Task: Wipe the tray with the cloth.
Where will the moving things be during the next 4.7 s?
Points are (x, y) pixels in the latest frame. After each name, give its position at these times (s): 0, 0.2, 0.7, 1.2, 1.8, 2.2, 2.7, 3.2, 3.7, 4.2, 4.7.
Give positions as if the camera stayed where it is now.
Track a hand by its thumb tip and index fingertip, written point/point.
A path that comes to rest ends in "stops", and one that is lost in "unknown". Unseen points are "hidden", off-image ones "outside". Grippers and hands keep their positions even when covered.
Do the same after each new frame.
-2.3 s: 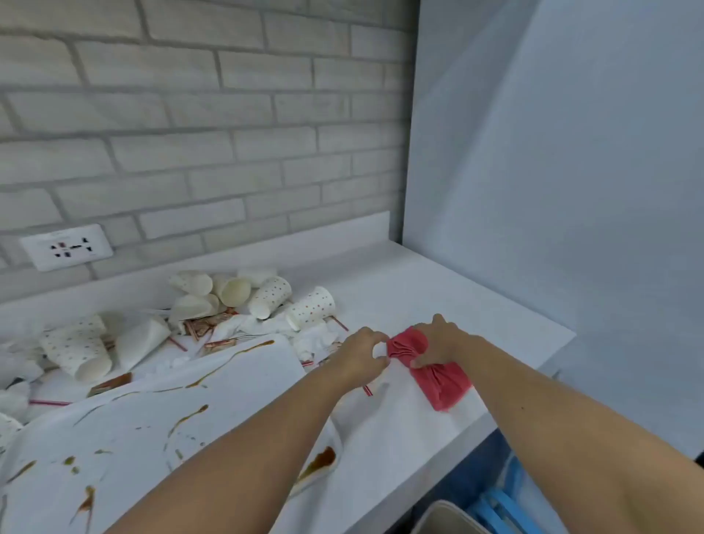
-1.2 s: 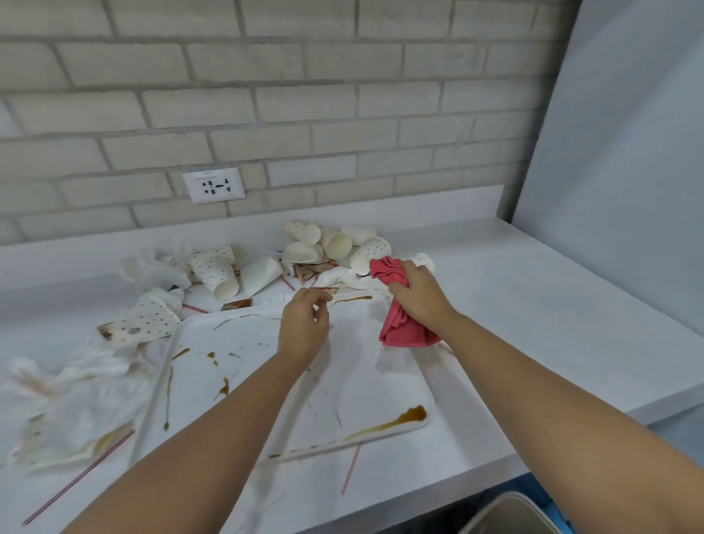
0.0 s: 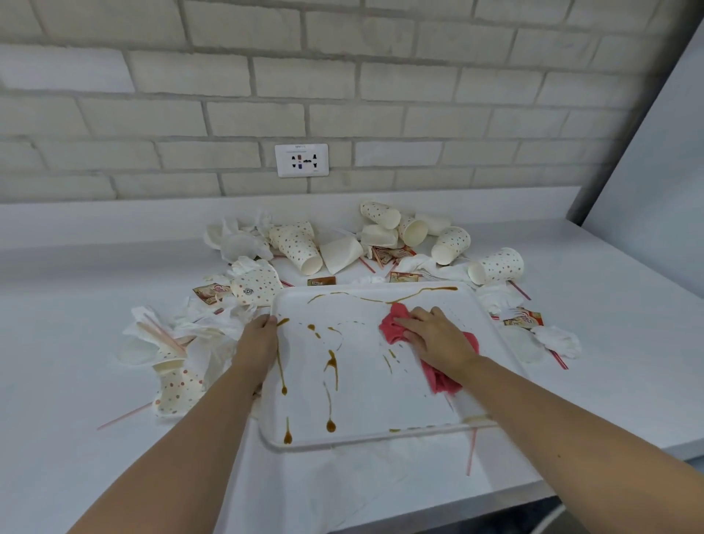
red cloth: (429, 348) (410, 346) (406, 346) (399, 340) (388, 342) (342, 321) (342, 329) (327, 337) (337, 345) (367, 350) (352, 378)
white plastic tray: (387, 361) (390, 360) (393, 358) (397, 353) (396, 353) (400, 349) (399, 348) (400, 349) stops
left hand: (271, 317)/(282, 322) (271, 317)/(280, 317) (273, 316)/(284, 312) (276, 314)/(285, 301) (273, 316)/(283, 303) (274, 315)/(287, 303) (271, 305)/(291, 311) (270, 306)/(291, 323) (271, 317)/(284, 313) (275, 318)/(277, 306) (278, 316)/(275, 306)
right hand: (403, 328)/(392, 313) (383, 316)/(380, 302) (381, 313)/(385, 307) (369, 315)/(367, 311) (352, 326)/(341, 318) (315, 301)/(309, 292) (315, 318)/(301, 315) (299, 332)/(282, 326) (298, 346)/(288, 340) (336, 351)/(324, 345) (334, 402)/(315, 397)

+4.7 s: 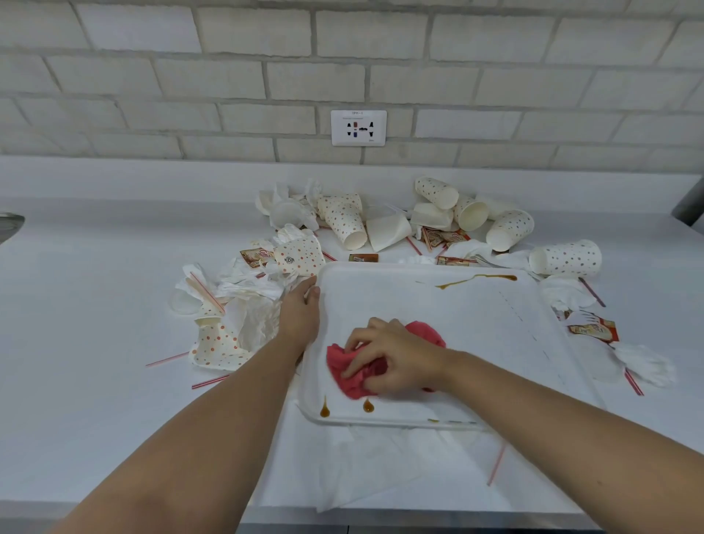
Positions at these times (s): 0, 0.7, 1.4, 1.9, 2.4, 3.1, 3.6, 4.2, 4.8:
red cloth: (380, 361) (380, 362) (416, 366) (388, 370) (389, 361) (390, 336) (398, 327) (393, 323) (375, 311)
white plastic tray: (438, 344) (438, 341) (438, 342) (437, 345) (437, 346) (433, 346) (430, 349) (421, 339) (423, 340)
left hand: (314, 288)/(313, 277) (313, 288)/(313, 276) (314, 289)/(311, 277) (313, 291)/(315, 279) (311, 291)/(317, 279) (313, 292)/(318, 281) (387, 278)/(381, 271) (406, 291)/(390, 282) (377, 276)/(369, 274)
right hand: (358, 383)/(340, 373) (383, 383)/(340, 394) (423, 386)/(383, 409) (376, 394)/(335, 408) (361, 339)/(332, 318) (383, 288)/(395, 271) (542, 306)/(527, 292) (571, 327)/(555, 299) (563, 322)/(552, 300)

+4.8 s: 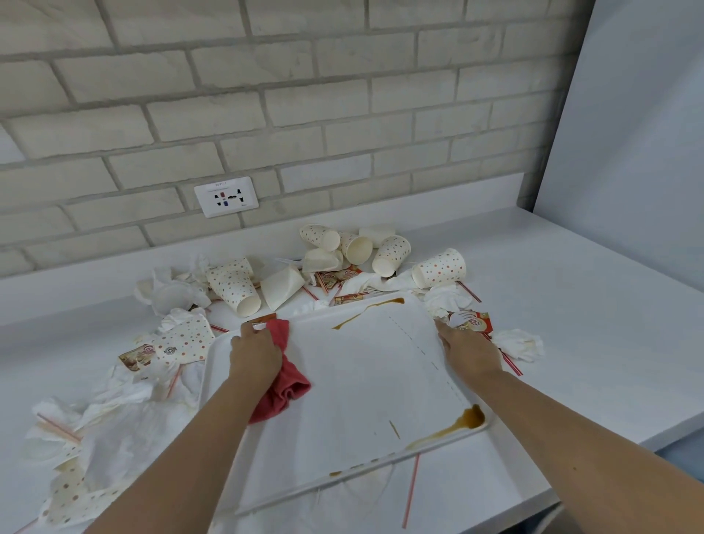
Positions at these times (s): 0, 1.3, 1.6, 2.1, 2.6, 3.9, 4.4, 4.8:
red cloth: (279, 374) (337, 355) (320, 365) (358, 347) (356, 352) (366, 338) (381, 338) (373, 339)
white plastic tray: (336, 388) (322, 395) (322, 393) (317, 391) stops
left hand: (271, 340)/(265, 339) (361, 323)/(359, 313) (326, 333)/(330, 322) (363, 320)/(359, 313) (376, 318)/(378, 315) (378, 299)/(376, 298) (402, 311)/(420, 306) (389, 305)/(397, 297)

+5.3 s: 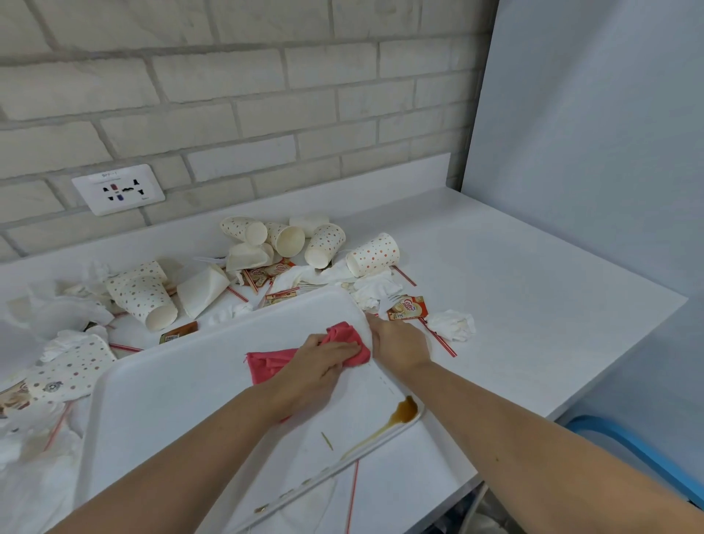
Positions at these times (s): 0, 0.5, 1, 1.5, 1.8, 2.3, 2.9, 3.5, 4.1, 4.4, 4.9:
red cloth: (308, 356) (301, 369) (340, 388) (346, 389) (349, 389) (321, 397) (344, 390) (294, 417) (336, 402) (350, 418) (321, 420)
white plastic tray: (248, 403) (245, 406) (248, 406) (248, 408) (247, 409) (249, 406) (249, 407) (248, 408) (242, 417) (243, 419) (254, 407)
left hand: (341, 355)/(362, 339) (333, 363)/(356, 351) (377, 390)/(407, 382) (394, 387)/(422, 378) (386, 395)/(419, 392) (349, 411)/(381, 419) (380, 395)/(414, 391) (323, 428)/(361, 427) (367, 407)/(404, 398) (318, 406)/(349, 385) (99, 469)/(101, 429)
right hand: (374, 325)/(361, 309) (394, 347)/(381, 330) (401, 338)/(377, 313) (403, 349)/(376, 316) (400, 345)/(378, 316) (400, 345)/(378, 330) (400, 346)/(377, 325) (396, 343)/(376, 319) (400, 345)/(375, 312) (385, 331)/(361, 316) (326, 443)/(319, 427)

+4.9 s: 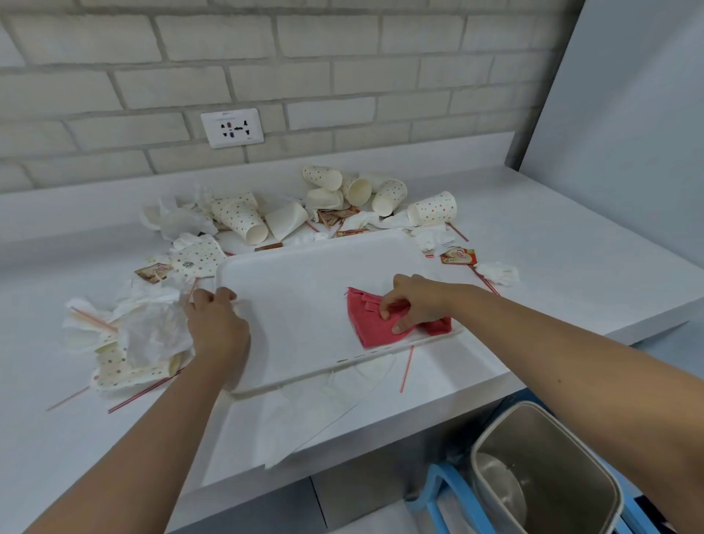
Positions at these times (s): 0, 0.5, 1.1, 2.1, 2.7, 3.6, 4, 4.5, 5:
red cloth: (387, 316) (382, 325) (307, 338) (408, 306) (418, 278) (299, 209) (274, 137) (293, 120) (423, 130)
white plastic tray: (332, 304) (324, 306) (328, 290) (334, 273) (328, 260) (355, 188) (366, 175) (362, 177) (355, 160)
left hand: (226, 320)/(225, 297) (206, 298)/(215, 309) (205, 277)/(216, 286) (214, 238)/(220, 245) (210, 223)/(225, 239) (240, 166)/(277, 177) (239, 135)/(276, 137) (238, 124)/(270, 168) (222, 99)/(257, 135)
right hand: (390, 332)/(385, 321) (388, 345)/(377, 328) (311, 357)/(303, 347) (419, 318)/(437, 280) (456, 281)/(452, 259) (280, 224)/(271, 189) (247, 143)/(233, 117) (293, 87)/(271, 61) (435, 102)/(436, 79)

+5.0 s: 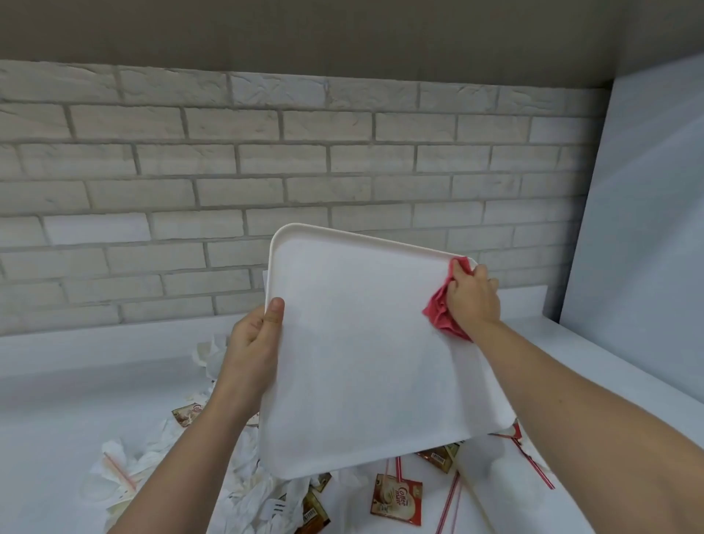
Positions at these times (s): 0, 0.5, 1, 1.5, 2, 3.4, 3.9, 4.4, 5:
red cloth: (449, 302) (475, 376) (416, 432) outside (305, 421) (420, 296) (549, 293) (620, 315) (602, 407)
white plastic tray: (380, 347) (356, 326) (331, 331) (301, 348) (326, 367) (497, 367) (540, 345) (533, 327) (523, 313)
left hand: (277, 297)/(300, 319) (259, 290)/(278, 319) (241, 301)/(265, 325) (202, 343)/(228, 365) (212, 354)/(244, 361) (396, 311)/(419, 338) (453, 293)/(473, 311) (456, 278)/(472, 304) (464, 281)/(468, 307)
right hand: (458, 280)/(457, 261) (467, 344)/(460, 335) (405, 391)/(401, 386) (264, 494)/(279, 498) (288, 406)/(296, 375) (408, 277)/(405, 264) (548, 274)/(547, 269) (618, 292)/(623, 303) (579, 386)/(584, 397)

